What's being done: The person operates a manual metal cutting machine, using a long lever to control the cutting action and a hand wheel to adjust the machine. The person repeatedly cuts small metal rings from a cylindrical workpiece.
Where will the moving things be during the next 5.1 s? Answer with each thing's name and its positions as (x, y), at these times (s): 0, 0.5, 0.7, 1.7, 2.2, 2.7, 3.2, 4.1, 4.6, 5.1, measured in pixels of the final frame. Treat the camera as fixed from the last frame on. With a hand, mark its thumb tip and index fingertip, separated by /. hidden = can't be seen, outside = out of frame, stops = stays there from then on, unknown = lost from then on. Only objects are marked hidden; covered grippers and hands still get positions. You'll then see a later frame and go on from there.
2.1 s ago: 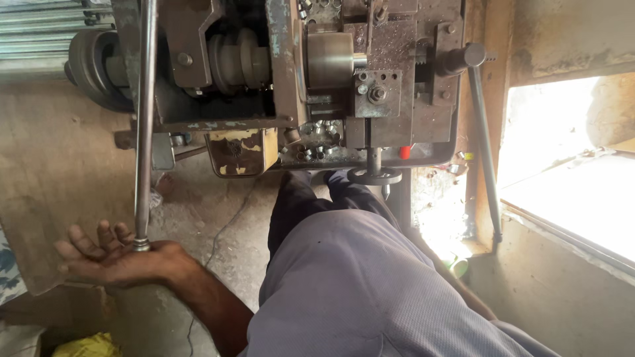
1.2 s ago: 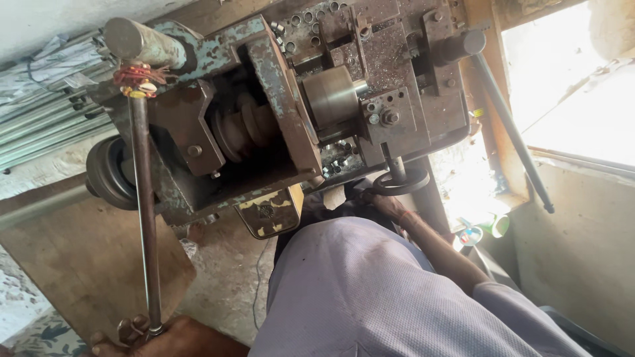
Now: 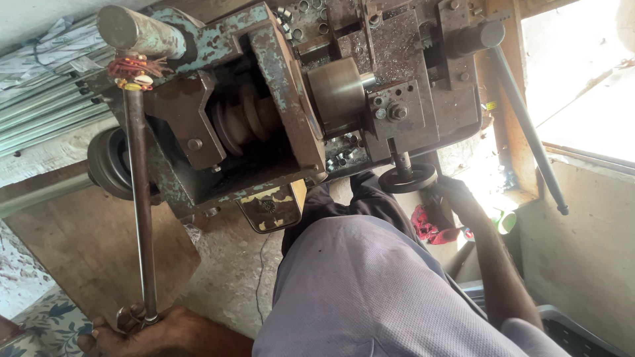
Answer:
left hand: (99, 330)/(89, 330) (99, 329)/(83, 331) (99, 329)/(82, 328) (96, 340)/(79, 333) (96, 351)/(85, 336) (86, 351)/(93, 331) (92, 345)/(80, 336) (96, 346)/(77, 336) (109, 346)/(97, 334) (96, 347)/(83, 338)
right hand: (437, 185)/(428, 188) (395, 198)/(393, 197) (424, 182)/(401, 191) (375, 187)/(378, 190) (386, 191)/(386, 189) (395, 199)/(391, 201) (409, 186)/(402, 200) (407, 177)/(400, 175) (420, 193)/(420, 192) (405, 180)/(400, 178)

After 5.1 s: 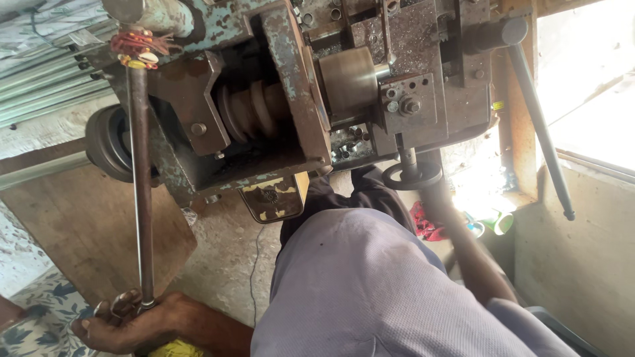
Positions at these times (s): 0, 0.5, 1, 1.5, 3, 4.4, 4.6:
left hand: (90, 328)/(77, 317) (91, 323)/(72, 315) (96, 322)/(75, 316) (109, 325)/(108, 307) (94, 328)/(75, 318) (88, 325)/(73, 320) (89, 325)/(73, 316)
right hand: (410, 176)/(405, 174) (441, 174)/(414, 190) (379, 182)/(380, 178) (394, 190)/(388, 183) (385, 183)/(381, 184) (414, 182)/(405, 196) (441, 170)/(414, 190)

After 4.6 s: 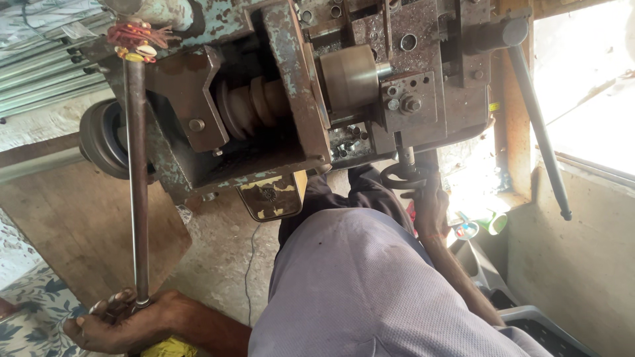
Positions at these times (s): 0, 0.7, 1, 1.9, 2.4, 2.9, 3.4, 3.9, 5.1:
left hand: (82, 323)/(65, 314) (85, 323)/(67, 313) (98, 326)/(96, 307) (82, 325)/(66, 317) (83, 323)/(66, 315) (88, 324)/(71, 312) (76, 341)/(79, 313) (84, 325)/(67, 321) (87, 331)/(69, 321)
right hand: (439, 169)/(412, 189) (410, 182)/(409, 180) (389, 186)/(386, 184) (408, 183)/(403, 197) (445, 171)/(414, 179) (419, 196)/(419, 200) (381, 181)/(380, 173) (389, 188)/(389, 192) (400, 201)/(392, 202)

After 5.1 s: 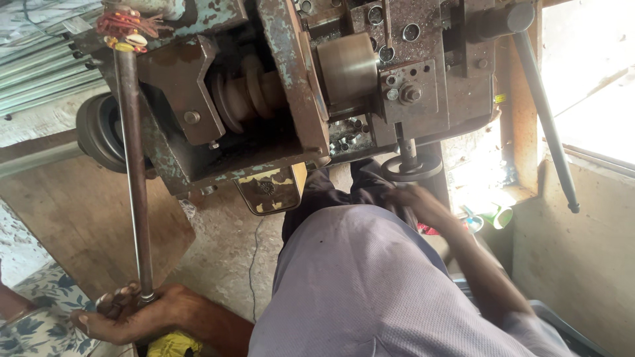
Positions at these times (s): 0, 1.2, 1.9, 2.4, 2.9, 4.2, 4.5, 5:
left hand: (86, 322)/(68, 312) (83, 321)/(66, 313) (80, 317)/(65, 308) (100, 325)/(95, 302) (71, 329)/(70, 307) (78, 323)/(72, 305) (89, 322)/(81, 302) (77, 323)/(71, 306)
right hand: (401, 193)/(392, 194) (435, 163)/(413, 180) (400, 170)/(401, 168) (421, 179)/(417, 174) (424, 168)/(419, 165) (411, 174)/(409, 169) (398, 177)/(397, 172) (409, 190)/(407, 181)

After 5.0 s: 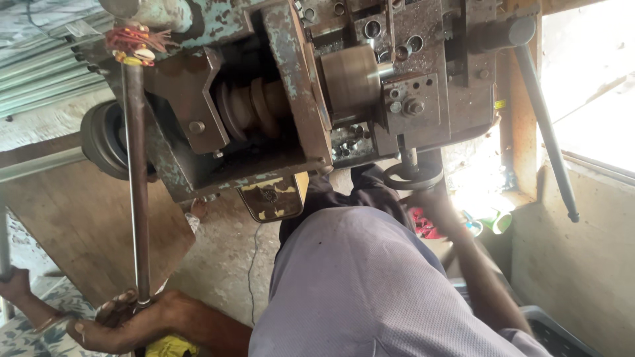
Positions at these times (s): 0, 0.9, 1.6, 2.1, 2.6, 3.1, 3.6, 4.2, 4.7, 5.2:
right hand: (411, 197)/(409, 187) (440, 172)/(423, 182) (385, 194)/(386, 192) (392, 191)/(388, 194) (415, 181)/(404, 193) (429, 176)/(419, 181) (418, 205)/(413, 201) (398, 191)/(396, 180) (424, 173)/(411, 195) (429, 178)/(421, 181)

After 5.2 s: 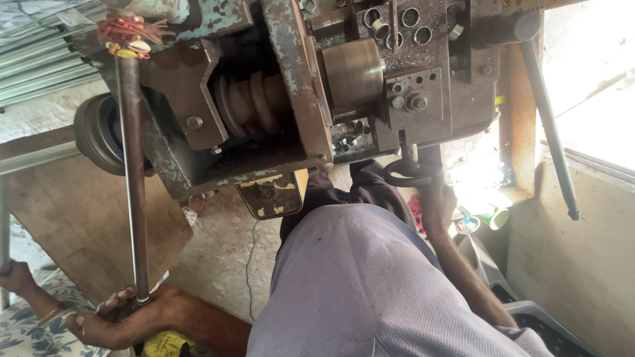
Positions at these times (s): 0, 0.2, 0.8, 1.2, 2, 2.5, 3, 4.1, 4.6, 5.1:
long steel lever: (134, 172) (133, 170) (142, 171) (136, 174) (134, 173) (136, 174) (134, 175) (133, 170) (230, 109) (196, 124)
black hand wheel: (413, 173) (413, 172) (410, 170) (413, 174) (411, 172) (412, 173) (412, 173) (412, 172) (457, 199) (440, 187)
left hand: (81, 325)/(68, 314) (82, 326)/(66, 312) (89, 330)/(90, 303) (73, 326)/(69, 309) (78, 326)/(65, 314) (78, 334)/(70, 315) (74, 334)/(74, 312) (82, 328)/(65, 312) (125, 221)/(121, 206) (111, 260)/(89, 255)
right hand: (429, 177)/(421, 179) (389, 180)/(386, 177) (410, 184)/(411, 175) (415, 186)/(414, 188) (433, 173)/(421, 177) (416, 198)/(407, 196) (383, 178)/(384, 173) (428, 177)/(431, 173) (436, 196)/(438, 192) (416, 182)/(423, 172)

